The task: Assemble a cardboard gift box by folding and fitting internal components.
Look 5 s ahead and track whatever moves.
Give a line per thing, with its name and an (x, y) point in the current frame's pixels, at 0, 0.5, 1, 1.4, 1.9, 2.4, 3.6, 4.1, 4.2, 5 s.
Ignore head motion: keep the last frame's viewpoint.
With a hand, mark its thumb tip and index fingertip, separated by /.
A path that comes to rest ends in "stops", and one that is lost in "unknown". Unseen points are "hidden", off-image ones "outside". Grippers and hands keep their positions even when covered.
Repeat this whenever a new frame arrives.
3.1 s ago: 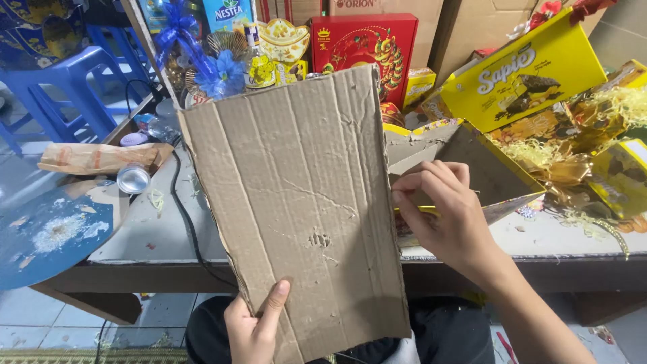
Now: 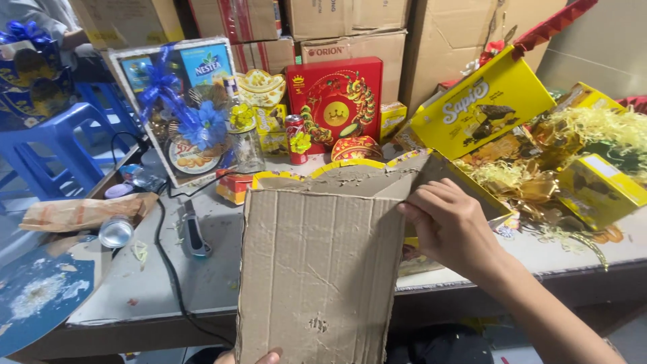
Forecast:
brown corrugated cardboard sheet: (316, 295) (322, 291) (318, 296) (236, 249) (233, 212) (251, 208) (263, 216) (278, 222) (279, 221) (284, 232)
right hand: (402, 204)/(414, 220) (429, 229)/(430, 238) (452, 243)/(464, 262) (623, 150)/(608, 157) (468, 186)/(465, 188) (353, 233)/(365, 241) (533, 175)/(514, 162) (373, 252)/(394, 257) (389, 242)/(399, 253) (389, 257)/(376, 255)

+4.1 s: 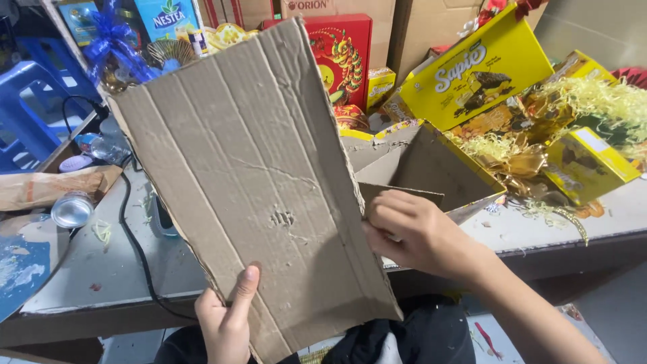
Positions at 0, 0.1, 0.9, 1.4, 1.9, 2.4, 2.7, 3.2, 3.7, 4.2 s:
brown corrugated cardboard sheet: (258, 192) (259, 191) (265, 203) (275, 203) (275, 215) (362, 232) (390, 249) (375, 301) (432, 267) (406, 266)
left hand: (253, 270)/(253, 267) (253, 266)/(253, 273) (252, 285)/(254, 276) (259, 288)/(255, 274) (238, 293)/(243, 272) (293, 296)/(309, 276) (318, 316)/(319, 302) (354, 311)/(358, 290) (223, 229)/(224, 255) (251, 316)/(231, 237)
right hand: (363, 225)/(385, 231) (380, 214)/(391, 225) (382, 232)/(367, 228) (367, 232)/(404, 247) (564, 119)/(583, 160) (396, 221)/(425, 158) (352, 255)/(336, 252) (381, 288)/(366, 268) (452, 185)/(455, 198) (454, 206)/(460, 212)

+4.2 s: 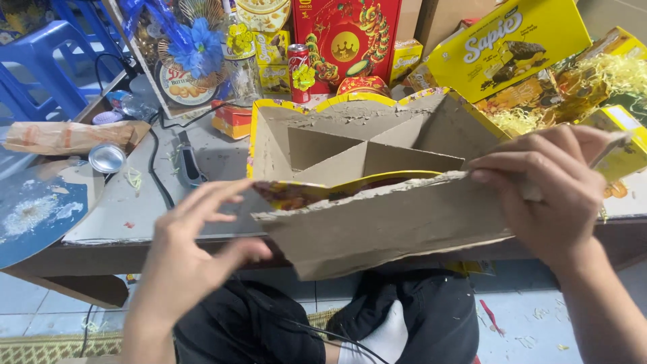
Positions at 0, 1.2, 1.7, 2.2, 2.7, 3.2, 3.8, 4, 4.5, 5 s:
brown corrugated cardboard sheet: (420, 220) (351, 287) (350, 298) (344, 299) (353, 281) (345, 252) (351, 245) (353, 250) (343, 232) (342, 233)
left hand: (272, 252)/(257, 181) (347, 241)/(353, 222) (330, 234)/(336, 215) (328, 241)/(348, 230) (365, 227)/(363, 210) (364, 214)/(374, 208) (345, 188)/(333, 187) (342, 184)/(335, 185) (335, 181)/(333, 179) (325, 182)/(326, 192)
right hand: (472, 164)/(477, 169) (368, 255)/(377, 244) (483, 184)/(491, 188) (363, 226)/(381, 225) (373, 207)/(402, 214) (393, 204)/(401, 215) (374, 169)/(359, 152) (363, 175)/(352, 126) (357, 168)/(336, 141) (359, 166)/(325, 138)

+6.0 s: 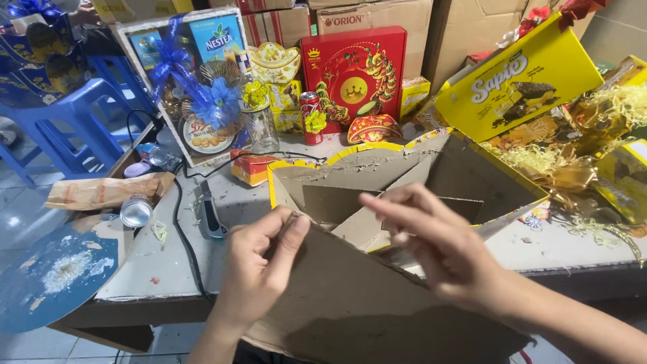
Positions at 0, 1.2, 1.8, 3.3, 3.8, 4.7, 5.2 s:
brown corrugated cardboard sheet: (364, 308) (362, 328) (353, 315) (342, 298) (343, 285) (356, 296) (323, 300)
left hand: (305, 222)/(280, 258) (347, 253)/(326, 276) (314, 228)/(321, 238) (302, 210)/(300, 232) (303, 213)/(305, 229) (339, 240)/(332, 240) (305, 251)/(293, 268)
right hand: (402, 231)/(364, 201) (365, 244)/(381, 262) (384, 243)/(371, 249) (356, 229)/(355, 166) (354, 225)/(344, 180) (360, 240)/(327, 203) (353, 264)/(292, 228)

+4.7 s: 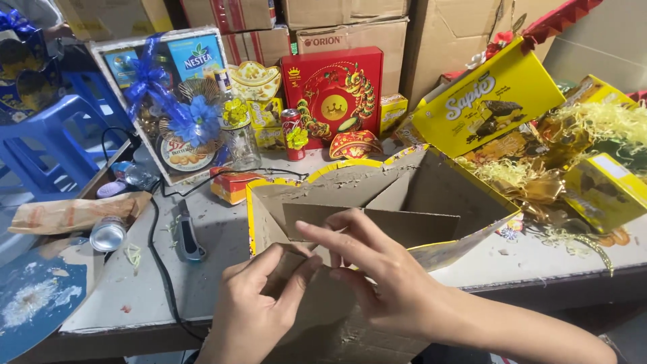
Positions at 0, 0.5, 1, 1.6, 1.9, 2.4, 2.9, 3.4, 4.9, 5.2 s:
brown corrugated cardboard sheet: (334, 324) (300, 327) (289, 334) (312, 316) (307, 309) (294, 302) (307, 354) (304, 331) (330, 341) (328, 346)
left hand: (316, 264)/(309, 264) (283, 275)/(270, 294) (207, 244)/(211, 257) (199, 242)/(203, 256) (210, 247)/(213, 255) (209, 272)/(209, 272) (260, 315)/(256, 306) (259, 267)/(253, 270) (283, 280)/(278, 280) (282, 263)/(272, 276)
right hand: (337, 263)/(302, 228) (331, 288)/(266, 254) (401, 328)/(353, 213) (573, 177)/(575, 121) (399, 240)/(386, 204) (340, 276)/(316, 202) outside/(358, 345) (347, 283)/(351, 294) (339, 322)/(352, 312) (336, 306)/(355, 305)

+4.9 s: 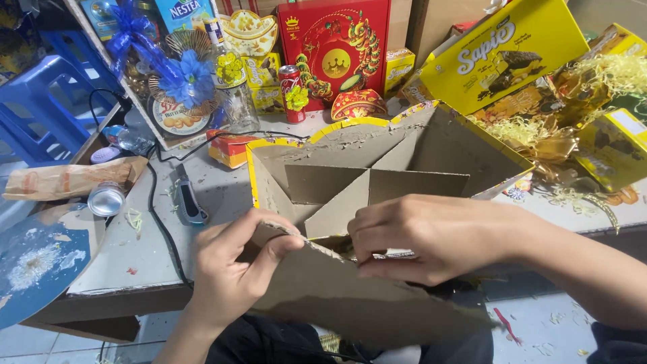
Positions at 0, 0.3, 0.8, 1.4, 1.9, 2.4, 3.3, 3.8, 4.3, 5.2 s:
brown corrugated cardboard sheet: (349, 293) (346, 299) (313, 261) (311, 261) (297, 280) (275, 297) (258, 263) (252, 255) (260, 253) (241, 256)
left hand: (298, 235)/(292, 236) (295, 219)/(285, 233) (169, 204)/(176, 215) (181, 224)/(181, 224) (149, 216)/(159, 218) (160, 196)/(163, 207) (78, 222)/(92, 246) (82, 241)/(98, 258) (76, 240)/(99, 259) (53, 284)/(69, 285)
right hand: (358, 275)/(370, 266) (353, 260)/(372, 260) (536, 122)/(562, 131) (371, 241)/(379, 237) (417, 299)/(450, 276) (384, 286)/(410, 287) (426, 161)/(402, 158) (373, 164)/(362, 149) (472, 86)/(474, 78) (373, 179)/(369, 180)

